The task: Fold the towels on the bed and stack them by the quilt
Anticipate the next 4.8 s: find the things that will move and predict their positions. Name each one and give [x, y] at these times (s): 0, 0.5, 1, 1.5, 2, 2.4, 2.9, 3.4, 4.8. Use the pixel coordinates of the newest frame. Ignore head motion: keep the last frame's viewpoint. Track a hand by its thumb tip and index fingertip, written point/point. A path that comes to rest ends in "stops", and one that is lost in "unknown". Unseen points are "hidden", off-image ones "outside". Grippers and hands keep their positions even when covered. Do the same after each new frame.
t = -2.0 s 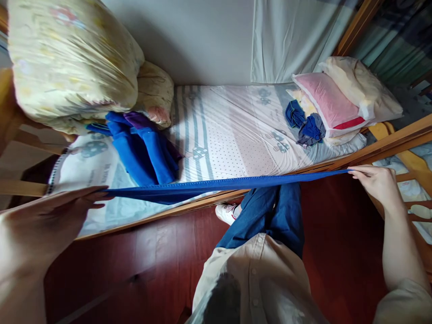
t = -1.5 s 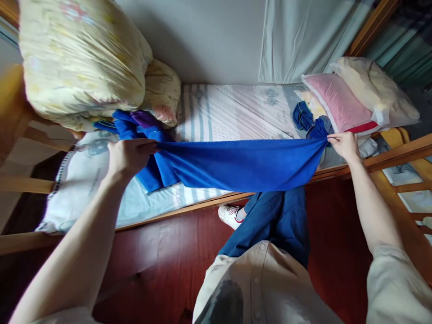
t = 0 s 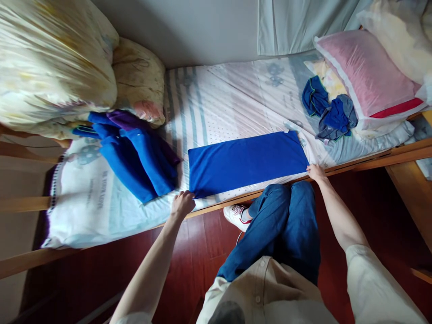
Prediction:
left hand: [191, 198]/[195, 198] [232, 184]/[229, 185] [232, 186]/[228, 185] [231, 186]/[226, 186] [231, 186]/[227, 186] [232, 185]/[227, 185] [237, 180]/[238, 178] [233, 169]/[228, 160] [205, 177]/[197, 169]
right hand: [309, 171]/[304, 170] [243, 168]/[239, 157] [233, 176]/[226, 167] [271, 158]/[269, 149] [291, 153]/[295, 146] [268, 163]/[269, 153] [268, 165]/[267, 154] unknown

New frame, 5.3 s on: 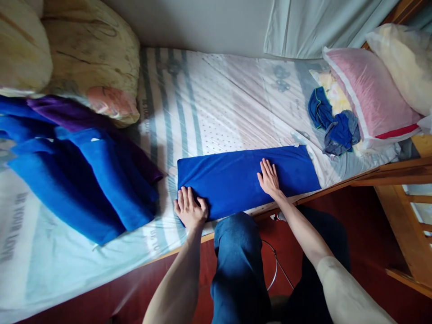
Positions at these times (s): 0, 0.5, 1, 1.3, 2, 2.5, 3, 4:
blue towel: [246, 181] [242, 181] [243, 181] [242, 180] [248, 178] [255, 175] [257, 175] [250, 177]
left hand: [199, 197]/[188, 186] [199, 198]/[188, 186] [200, 199]/[188, 186] [198, 198]/[188, 186] [199, 197]/[188, 186] [225, 183]/[217, 171] [226, 168]/[223, 156] [220, 210]/[217, 197]
right hand: [258, 173]/[259, 160] [259, 162]/[259, 151] [289, 154]/[291, 144] [295, 151]/[300, 144] [265, 186]/[267, 174] stops

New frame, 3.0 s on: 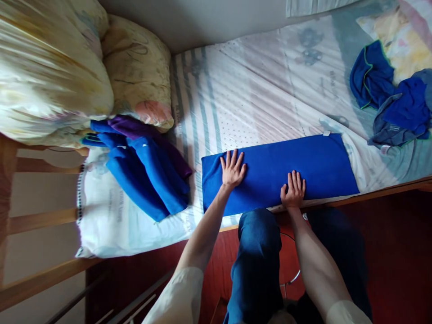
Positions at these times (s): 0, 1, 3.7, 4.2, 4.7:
blue towel: [277, 172] [270, 174] [270, 171] [264, 178] [301, 227]
left hand: [245, 164]/[243, 152] [241, 205]/[239, 192] [269, 144]/[269, 142] [239, 127]/[241, 117] [115, 165]/[135, 118]

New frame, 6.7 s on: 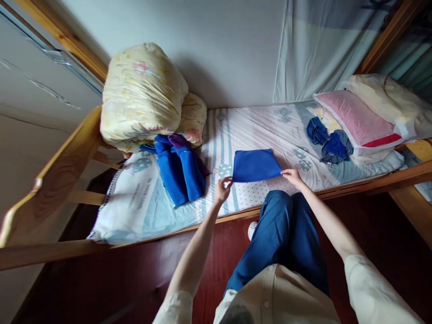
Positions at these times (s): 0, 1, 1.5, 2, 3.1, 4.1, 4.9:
blue towel: [256, 166] [256, 174] [258, 176] [258, 178] [257, 181] [256, 178] [256, 177]
left hand: [232, 181]/[232, 178] [243, 194]/[237, 197] [241, 196]/[237, 199] [240, 200]/[237, 202] unknown

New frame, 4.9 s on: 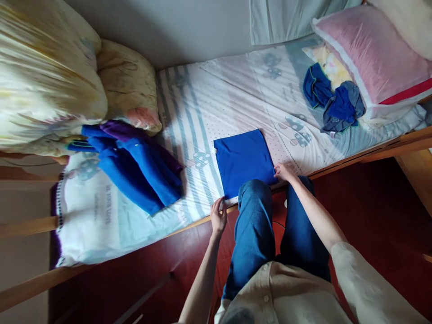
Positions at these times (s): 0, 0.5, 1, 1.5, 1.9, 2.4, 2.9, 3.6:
left hand: [224, 202]/[224, 196] [224, 197]/[222, 195] [221, 184]/[223, 185] stops
right hand: [275, 177]/[274, 170] [276, 176]/[275, 172] [268, 153]/[265, 152] [267, 148]/[266, 147] [265, 147]/[268, 148] [264, 143]/[263, 139] [252, 139]/[254, 128] [265, 158]/[267, 149]

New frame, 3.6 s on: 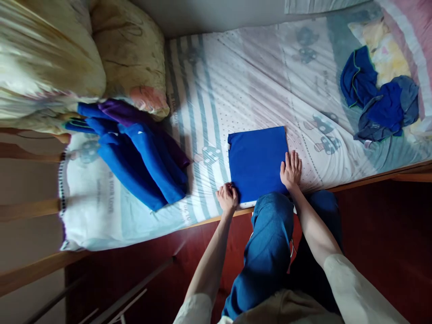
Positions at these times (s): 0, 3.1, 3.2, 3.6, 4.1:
right hand: [283, 162]/[286, 151] [288, 179]/[286, 174] [288, 181]/[287, 176] [289, 178]/[288, 173] [291, 182]/[293, 186]

